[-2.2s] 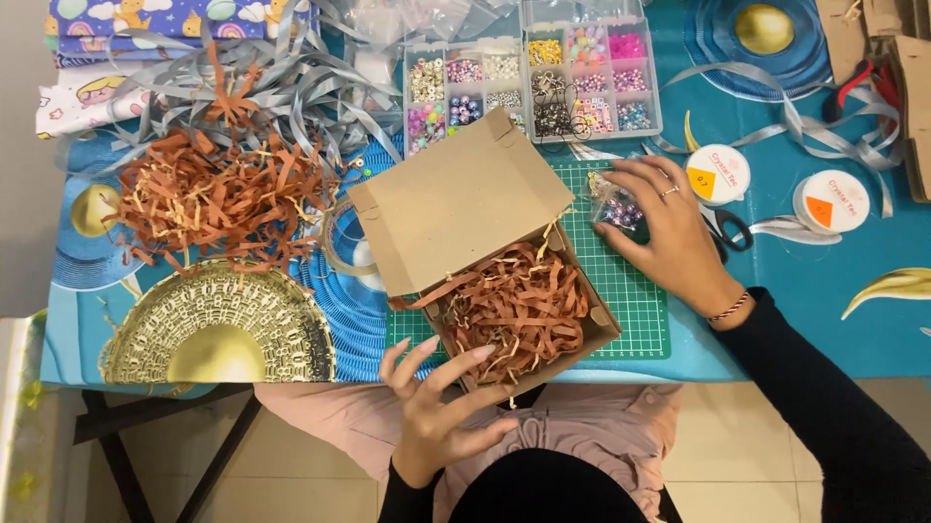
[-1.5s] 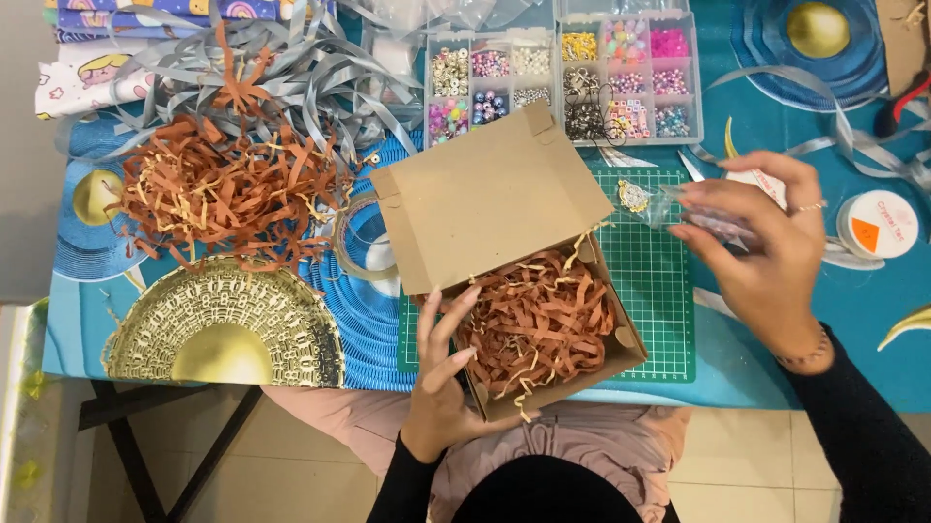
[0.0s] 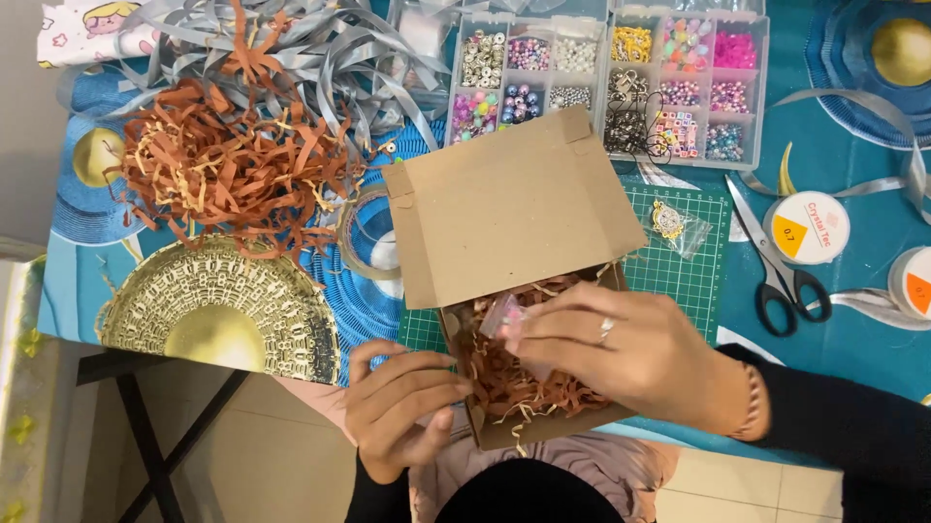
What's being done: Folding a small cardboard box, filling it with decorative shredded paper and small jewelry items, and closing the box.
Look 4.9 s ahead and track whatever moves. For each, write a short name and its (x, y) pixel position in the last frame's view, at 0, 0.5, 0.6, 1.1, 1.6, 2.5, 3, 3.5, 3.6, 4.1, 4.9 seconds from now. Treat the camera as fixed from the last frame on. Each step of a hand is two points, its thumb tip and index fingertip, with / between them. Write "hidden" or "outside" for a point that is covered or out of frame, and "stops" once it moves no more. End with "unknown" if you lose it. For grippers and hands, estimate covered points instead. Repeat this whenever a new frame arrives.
small bag of purple and blue beads: hidden hidden hidden (564, 314) (581, 316) (571, 300) (594, 294) (594, 294) (594, 294) (594, 294) hidden
small bag of gold and silver charms: (676, 225) (676, 225) (676, 225) (676, 225) (676, 225) (676, 225) (676, 225) (677, 248) (710, 248) (663, 297) (525, 441)
left hand: (450, 406)/(468, 398) (473, 399)/(498, 385) (472, 401)/(496, 387) (471, 404)/(489, 391) (470, 404)/(488, 392) (468, 401)/(486, 390) (528, 448)/(548, 398) (577, 482)/(551, 394) (554, 511)/(556, 405) (561, 467)/(509, 408) (466, 335)/(479, 344)
right hand: (536, 359)/(518, 346) (534, 355)/(519, 340) (541, 361)/(522, 340) (597, 330)/(564, 307) (592, 396)/(601, 392) (587, 366)/(575, 367) (697, 256)/(687, 223) (678, 251)/(686, 239) (696, 262)/(697, 243) (574, 357)/(552, 354) (586, 316)/(613, 320)

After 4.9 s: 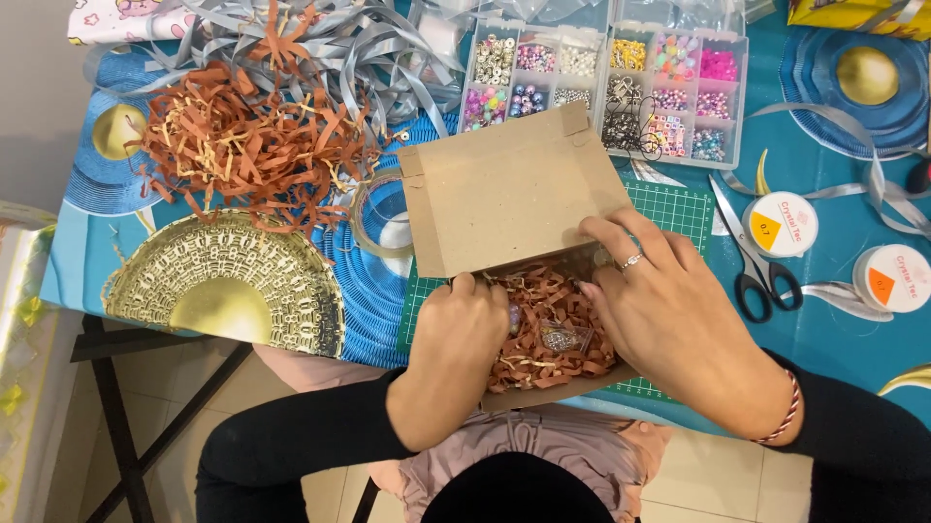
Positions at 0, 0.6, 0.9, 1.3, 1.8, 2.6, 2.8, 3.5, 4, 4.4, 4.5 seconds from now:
brown cardboard box: (529, 264) (531, 259) (528, 256) (531, 248) (532, 248) (530, 247) (532, 246) (528, 237) (527, 236) (526, 232) (526, 223)
small bag of pink beads: (511, 317) (513, 318) (527, 327) (516, 318) (501, 304) (508, 304) (510, 304) (497, 283) (489, 269) stops
small bag of purple and blue beads: hidden hidden (585, 295) (559, 266) (549, 281) (557, 288) (576, 271) (556, 273) (556, 265) stops
left hand: (468, 316)/(481, 324) (452, 310)/(482, 318) (515, 305)/(520, 307) (485, 285)/(488, 296) (482, 275)/(491, 282) (500, 273)/(521, 272) (474, 267)/(509, 258) (512, 286)/(541, 255) (547, 355)/(524, 298) (541, 336)/(516, 305) (537, 328)/(514, 301)
right hand: (587, 288)/(611, 292) (586, 295)/(621, 313) (585, 298)/(611, 307) (584, 281)/(584, 258) (576, 286)/(567, 261) (579, 291)/(589, 288) (611, 275)/(600, 265) (587, 281)/(579, 279) (598, 262)/(611, 257) (616, 167)/(630, 197) (624, 169)/(632, 180)

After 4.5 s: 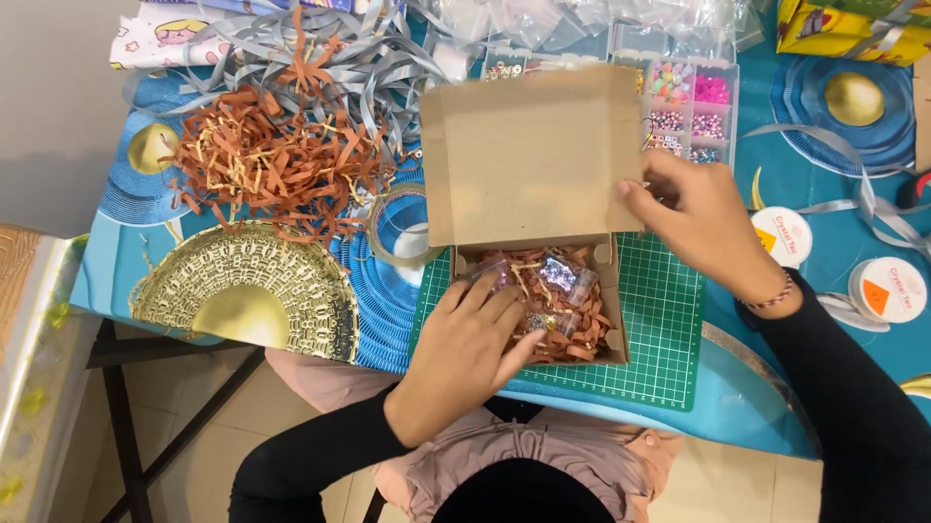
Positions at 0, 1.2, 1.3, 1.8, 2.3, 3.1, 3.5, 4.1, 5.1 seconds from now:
brown cardboard box: (532, 235) (526, 286) (525, 285) (530, 286) (522, 279) (522, 277) (523, 276) (522, 279) (515, 271)
left hand: (543, 333)/(521, 309) (556, 360)/(541, 385) (575, 376)/(560, 382) (546, 353)/(549, 380) (567, 374)/(554, 371) (567, 377)/(547, 372) (564, 370)/(553, 373) (575, 372)/(557, 374) (619, 436)/(600, 341)
right hand: (624, 185)/(631, 196) (618, 364)/(610, 362) (604, 371)/(603, 366) (604, 378)/(613, 378) (593, 380)/(603, 376) (583, 376)/(591, 371) (588, 370)/(595, 366) (589, 373)/(601, 380) (588, 392)/(607, 336)

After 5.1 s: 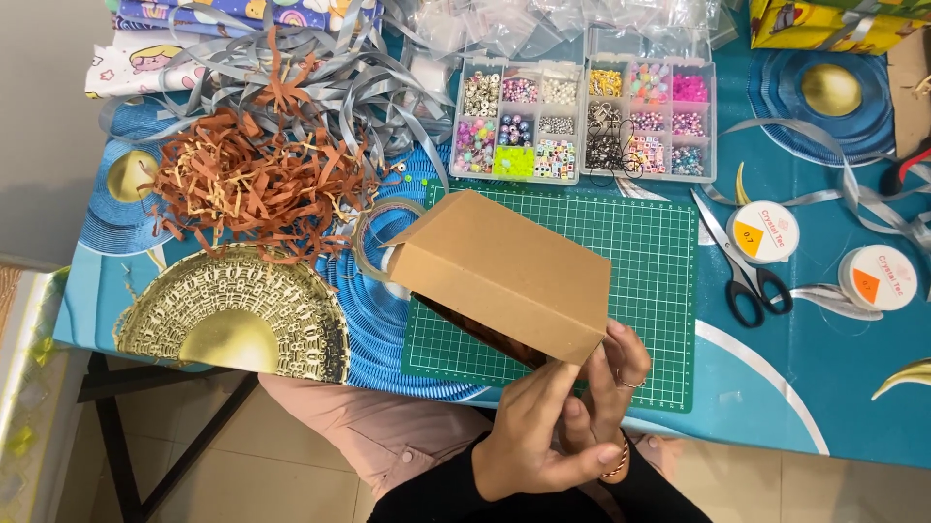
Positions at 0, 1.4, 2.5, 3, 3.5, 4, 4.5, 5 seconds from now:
brown cardboard box: (502, 282) (597, 275) (605, 275) (610, 272) (606, 271) stops
left hand: (614, 446)/(590, 350) (548, 366)/(541, 344) (550, 370)/(543, 365) (560, 368)/(555, 361) (554, 360)/(553, 354) (549, 360)/(543, 360) (553, 356)/(545, 357) (551, 350)/(547, 360)
right hand: (583, 401)/(598, 343) (581, 377)/(618, 348) (575, 359)/(586, 370) (579, 350)/(582, 356) (574, 354)/(575, 355) stops

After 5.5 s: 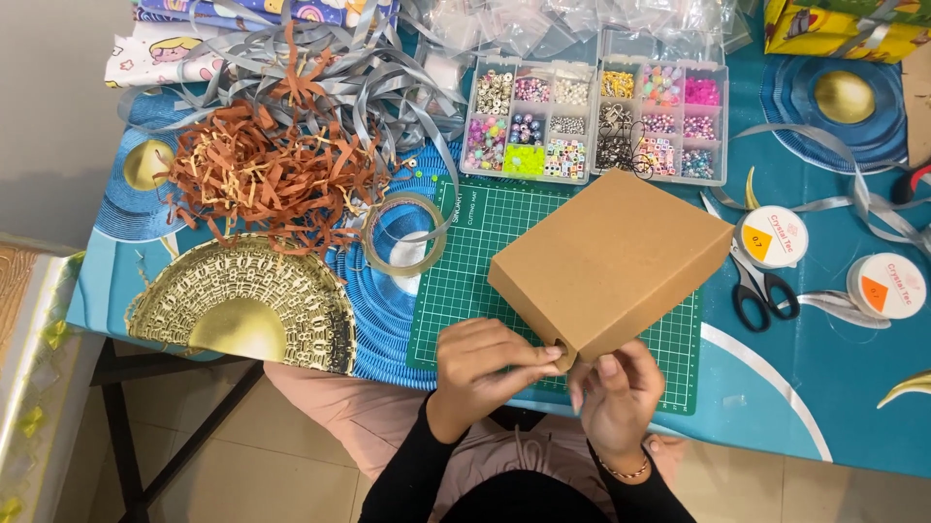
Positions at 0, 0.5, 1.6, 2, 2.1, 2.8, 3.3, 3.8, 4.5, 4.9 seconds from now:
brown cardboard box: (610, 267) (607, 268) (594, 253) (580, 257) (579, 256) (583, 255) (582, 251) (576, 252) stops
left hand: (563, 368)/(556, 356) (565, 362)/(565, 319) (483, 245)/(499, 220) (488, 308)/(527, 281) (499, 309)/(541, 280) (505, 301)/(541, 285) (466, 277)/(488, 231) (554, 308)/(576, 255) (560, 309)/(577, 289) (548, 315)/(569, 285)
right hand: (609, 361)/(594, 345) (603, 359)/(604, 344) (709, 254)/(676, 220) (668, 313)/(642, 268) (649, 329)/(638, 271) (651, 323)/(638, 282) (688, 326)/(671, 264) (637, 329)/(590, 256) (617, 335)/(602, 286) (624, 328)/(606, 284)

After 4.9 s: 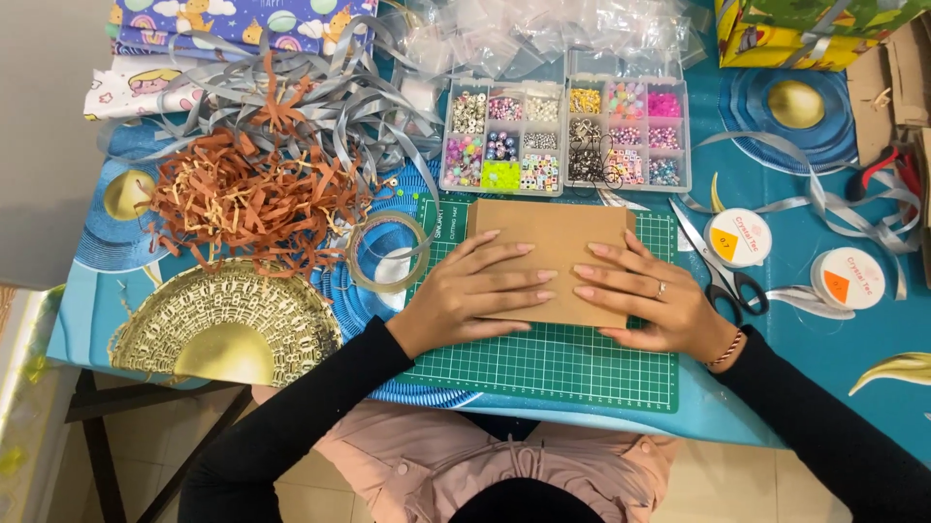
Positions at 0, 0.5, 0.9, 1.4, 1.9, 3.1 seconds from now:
left hand: (529, 324)/(547, 294) (474, 261)/(471, 204) (452, 270)/(427, 205) (470, 283)/(464, 235) (532, 326)/(548, 302) outside/(318, 9)
right hand: (602, 333)/(582, 292) (644, 286)/(638, 230) (744, 284)/(709, 211) (658, 301)/(627, 253) (589, 344)/(577, 312) (602, 348)/(601, 320)

